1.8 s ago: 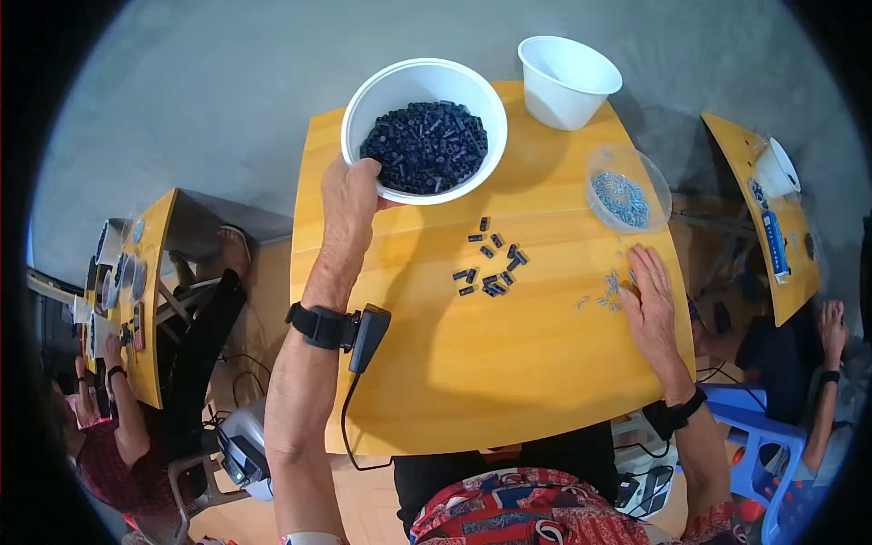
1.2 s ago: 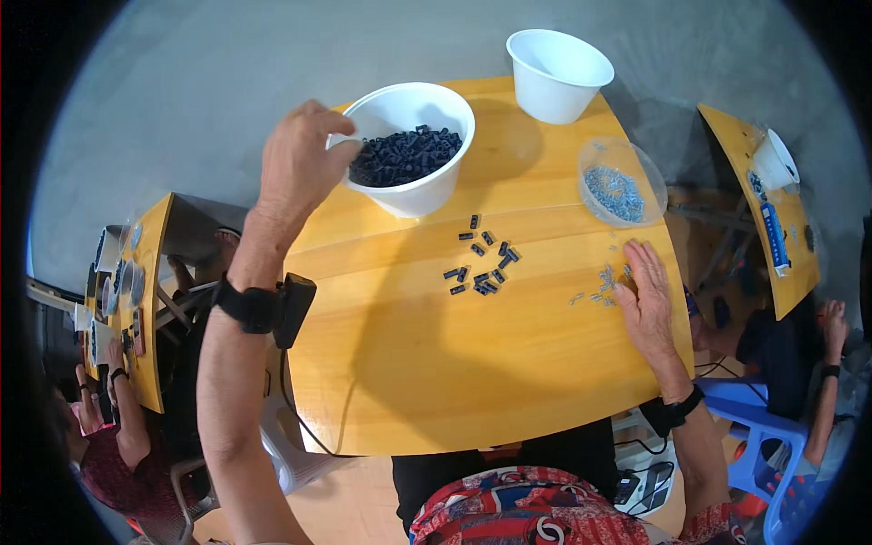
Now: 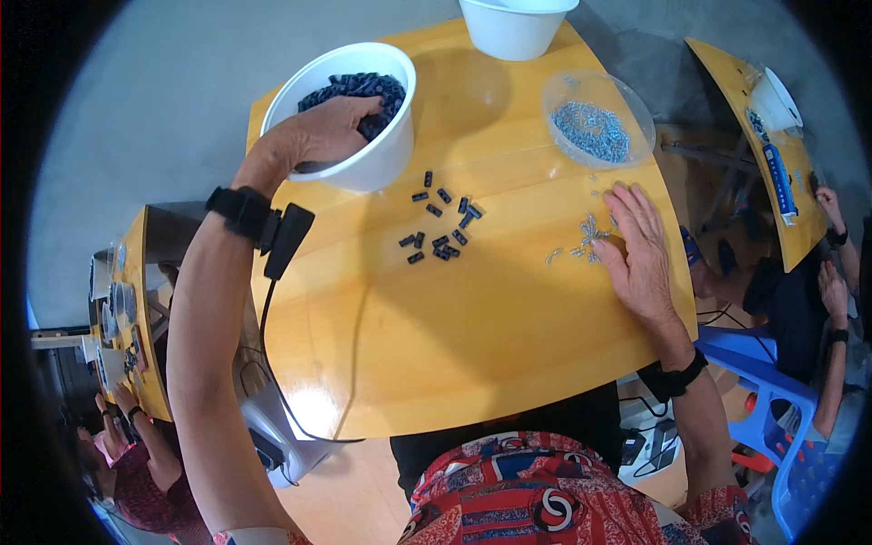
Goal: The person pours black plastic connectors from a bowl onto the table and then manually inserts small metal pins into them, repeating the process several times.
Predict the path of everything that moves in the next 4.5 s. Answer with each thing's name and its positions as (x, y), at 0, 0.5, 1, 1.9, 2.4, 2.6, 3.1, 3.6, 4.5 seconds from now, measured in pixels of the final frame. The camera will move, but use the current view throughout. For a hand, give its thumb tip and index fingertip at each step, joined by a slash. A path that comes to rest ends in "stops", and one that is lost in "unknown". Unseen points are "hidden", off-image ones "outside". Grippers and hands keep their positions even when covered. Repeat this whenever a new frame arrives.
handful of black connectors: (361, 123) (345, 124) (324, 127) (302, 118) (345, 202) (404, 228) (445, 224) (457, 219) (433, 217)
left hand: (371, 153)/(380, 128) (356, 129)/(373, 112) (349, 105)/(359, 90) (322, 90)/(331, 69) (379, 159)/(392, 125) (436, 190)/(442, 167) (471, 223)/(468, 216) (478, 236)/(477, 224) (476, 241)/(479, 212)
right hand: (600, 245)/(611, 200) (599, 243)/(612, 199) (597, 240)/(611, 197) (596, 262)/(609, 207) (539, 227)/(514, 199) (517, 210)/(502, 182) (472, 211)/(480, 176) (483, 178)/(486, 154) (474, 181)/(467, 165)

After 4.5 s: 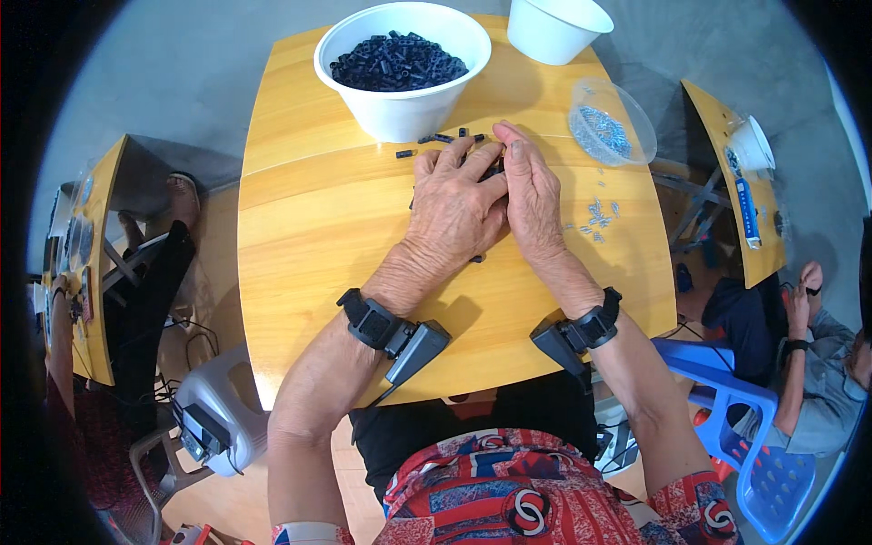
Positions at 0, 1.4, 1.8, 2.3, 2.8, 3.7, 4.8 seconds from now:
white bowl of black connectors: (402, 71) (402, 71) (402, 71) (410, 36) (411, 44) stops
handful of black connectors: (470, 170) (464, 184) (453, 186) stops
left hand: (497, 206)/(507, 178) (463, 205)/(448, 158) (336, 110)/(321, 111) (363, 82)/(341, 73) (381, 227)/(380, 199) (405, 220)/(409, 202) (398, 236)/(402, 226)
right hand: (515, 146)/(500, 136) (503, 146)/(493, 138) (505, 146)/(493, 139) (502, 150)/(494, 142) (507, 141)/(494, 136) (521, 255)/(516, 229) (569, 275)/(570, 257)

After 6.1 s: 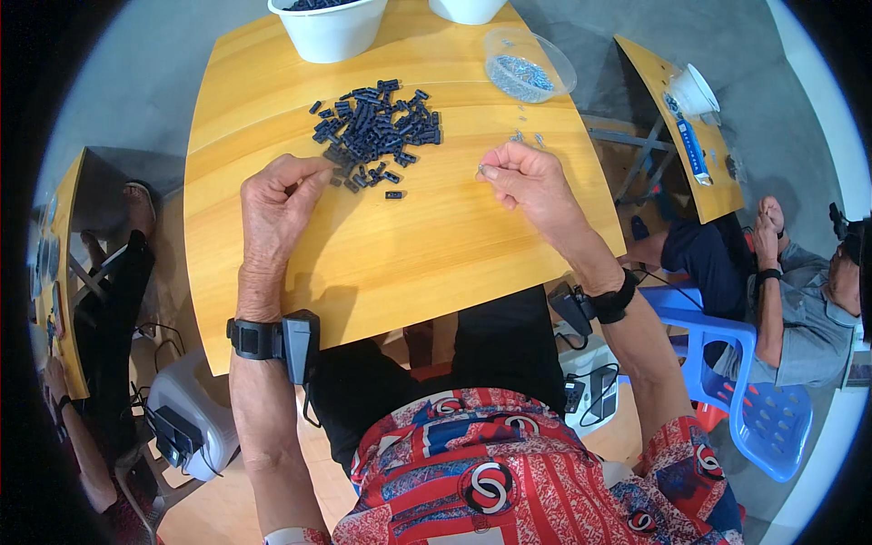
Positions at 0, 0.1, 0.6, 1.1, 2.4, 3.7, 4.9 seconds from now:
black plastic connector: hidden hidden (334, 180) (337, 181) (353, 200) (411, 250) (399, 235)
small metal pin: (481, 172) (479, 172) (478, 186) (465, 206) (456, 210) (418, 248) (405, 236)
left hand: (322, 178)/(325, 172) (321, 180)/(323, 173) (319, 177)/(322, 171) (323, 182)/(326, 173) (345, 210)/(346, 198) (403, 255)/(407, 251) (391, 243)/(396, 236)
right hand: (487, 173)/(482, 172) (484, 178)/(476, 178) (481, 188)/(464, 185) (470, 211)/(460, 205) (463, 213)/(450, 208) (431, 240)/(412, 220) (424, 241)/(414, 231)

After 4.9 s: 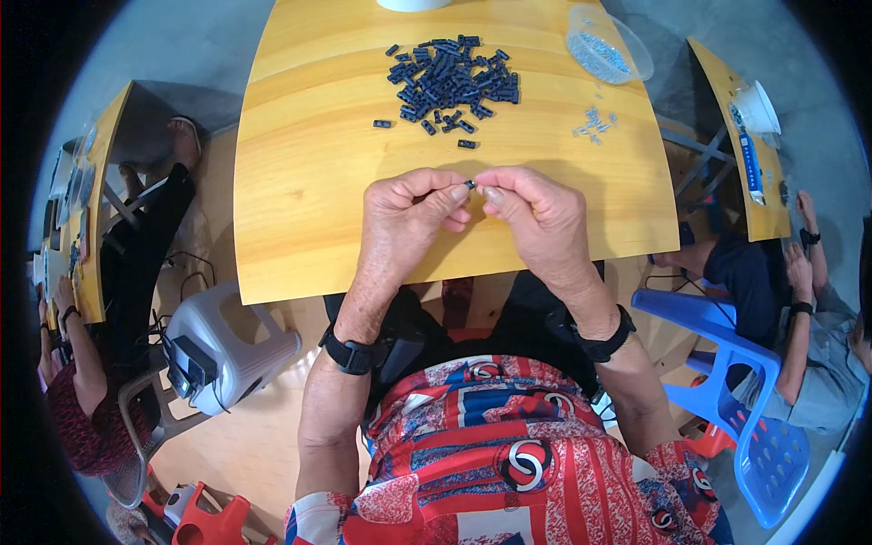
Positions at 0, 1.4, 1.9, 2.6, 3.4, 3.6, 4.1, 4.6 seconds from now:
black plastic connector: (467, 185) (469, 188) (473, 188) (464, 184) (463, 182) (462, 182) (459, 178) (458, 170)
black plastic connector: (466, 143) (475, 112) (450, 121) (490, 156) (469, 175) (467, 177) (462, 172) (464, 163)
right hand: (493, 194)/(484, 184) (481, 118)/(480, 110) (458, 121)/(460, 116) (492, 155)/(481, 149) (476, 173)/(471, 167) (476, 175)/(471, 168) (466, 171)/(466, 163) (471, 166)/(468, 157)

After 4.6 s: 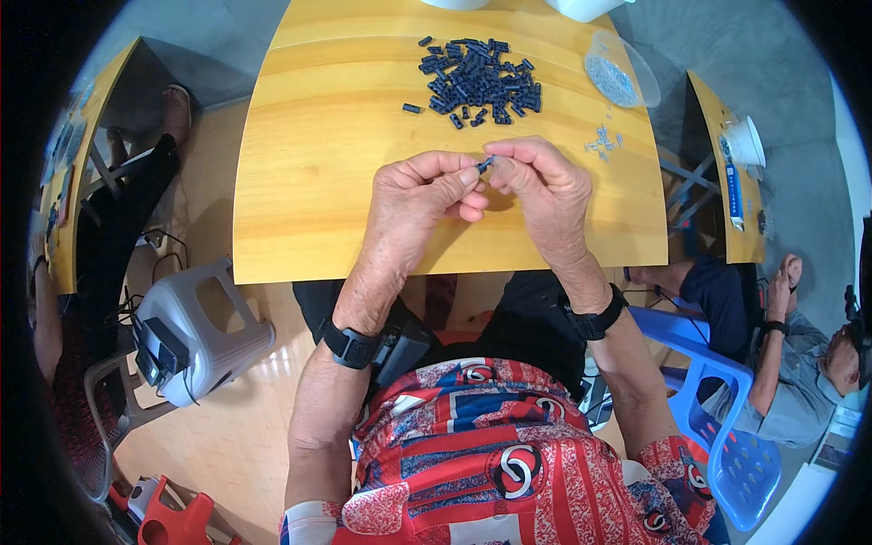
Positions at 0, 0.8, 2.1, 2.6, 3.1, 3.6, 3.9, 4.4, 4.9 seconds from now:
right hand: (495, 165)/(492, 156) (505, 162)/(494, 156) (491, 160)/(487, 154) (487, 165)/(488, 156) (490, 167)/(489, 161) (491, 177)/(481, 166) (491, 177)/(481, 162) (490, 190)/(491, 157) (487, 198)/(494, 177)

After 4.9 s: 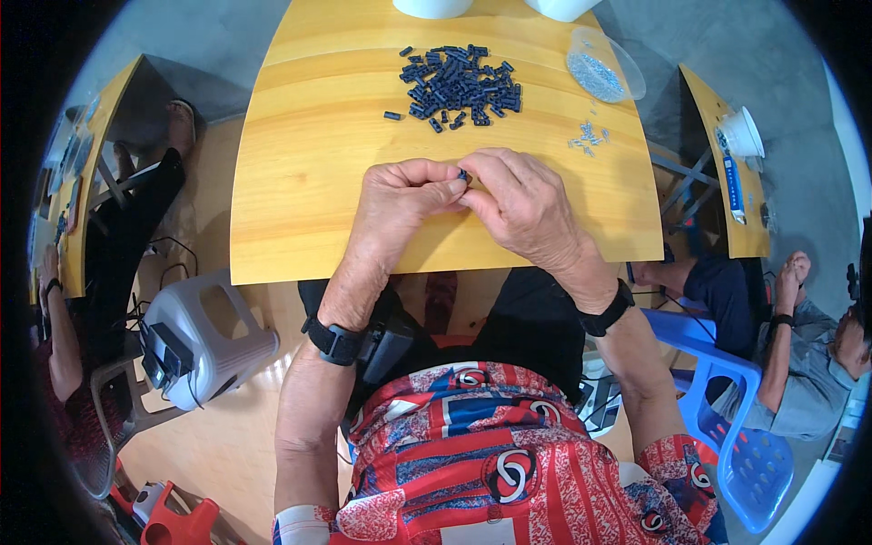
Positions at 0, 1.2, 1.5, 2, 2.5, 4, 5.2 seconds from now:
left hand: (454, 187)/(459, 177) (465, 192)/(472, 203) (465, 197)/(470, 211) (463, 208)/(467, 223) (458, 206)/(462, 219) (444, 197)/(453, 189) (419, 170)/(425, 159)
right hand: (467, 195)/(472, 174) (483, 206)/(496, 201) (482, 214)/(501, 212) (468, 234)/(498, 231) (448, 242)/(479, 230) (663, 224)/(669, 210) (581, 217)/(576, 210)

